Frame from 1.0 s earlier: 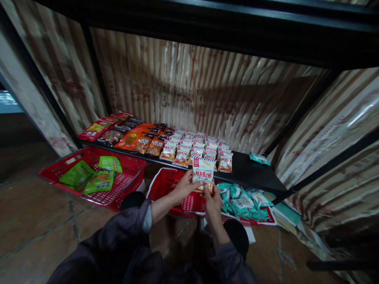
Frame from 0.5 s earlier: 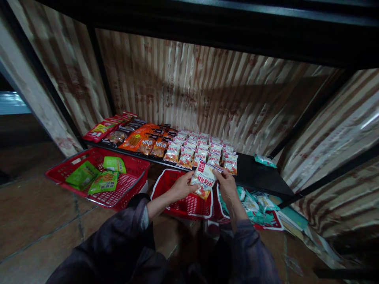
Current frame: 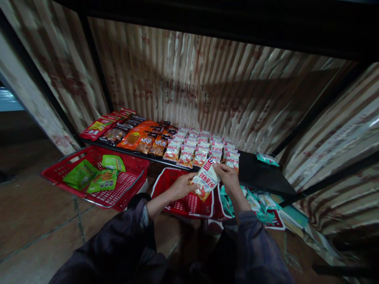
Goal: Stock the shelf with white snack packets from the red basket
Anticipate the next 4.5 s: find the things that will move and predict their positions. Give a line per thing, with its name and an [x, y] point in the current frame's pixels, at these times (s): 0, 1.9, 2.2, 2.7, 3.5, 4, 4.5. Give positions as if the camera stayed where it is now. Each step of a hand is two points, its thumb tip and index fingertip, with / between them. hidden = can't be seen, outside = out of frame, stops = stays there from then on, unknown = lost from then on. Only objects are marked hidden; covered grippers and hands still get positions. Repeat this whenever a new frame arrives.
white snack packet with red lettering: [205, 179] [206, 164] [203, 163] [203, 162] [208, 164] [209, 163] [205, 169]
left hand: [200, 187]/[202, 177] [201, 175]/[201, 171] [199, 175]/[199, 171] [199, 172]/[198, 170] [202, 162]/[199, 159] [201, 152]/[201, 153] [195, 154]/[195, 159]
right hand: [213, 165]/[213, 166] [214, 176]/[215, 177] [214, 176]/[215, 177] [211, 175]/[212, 176] [216, 179]/[217, 177] [217, 186]/[214, 177] [208, 191]/[199, 183]

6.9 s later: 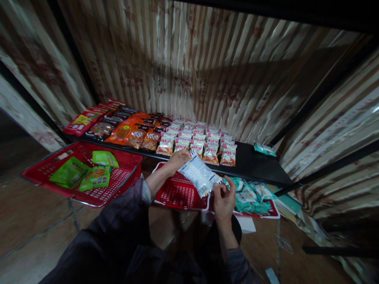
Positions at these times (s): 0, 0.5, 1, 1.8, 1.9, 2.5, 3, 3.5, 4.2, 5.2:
white snack packet with red lettering: [200, 174] [195, 174] [195, 174] [201, 174] [201, 175] [198, 180] [205, 175] [213, 155] stops
left hand: [193, 158]/[189, 158] [191, 159]/[189, 159] [189, 162]/[186, 161] [193, 158]/[189, 160] [193, 158]/[189, 160] [197, 169]/[193, 170] [205, 167]/[202, 167] [212, 154]/[210, 151] [208, 159]/[206, 154] [209, 158]/[207, 149]
right hand: [216, 184]/[223, 179] [214, 188]/[212, 178] [211, 190]/[209, 187] [208, 187]/[210, 192] [207, 188]/[209, 192] [201, 194]/[204, 193] [204, 183]/[212, 175] [213, 161]/[219, 157] [213, 161]/[215, 159] [214, 159]/[216, 155]

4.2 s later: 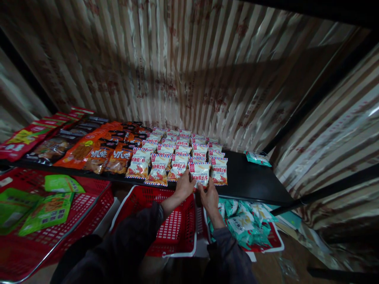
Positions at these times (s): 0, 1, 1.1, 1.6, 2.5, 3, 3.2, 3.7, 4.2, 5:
left hand: [194, 179]/[192, 172] [195, 178]/[193, 166] [196, 177]/[194, 166] [195, 176]/[193, 166] [194, 180]/[193, 168] [194, 182]/[193, 170] [193, 185]/[192, 171] [194, 186]/[193, 175] stops
right hand: [200, 182]/[203, 178] [201, 179]/[204, 173] [201, 178]/[204, 172] [200, 176]/[204, 171] [200, 176]/[206, 166] [200, 179]/[208, 169] [198, 182]/[207, 171] [197, 184]/[203, 174] stops

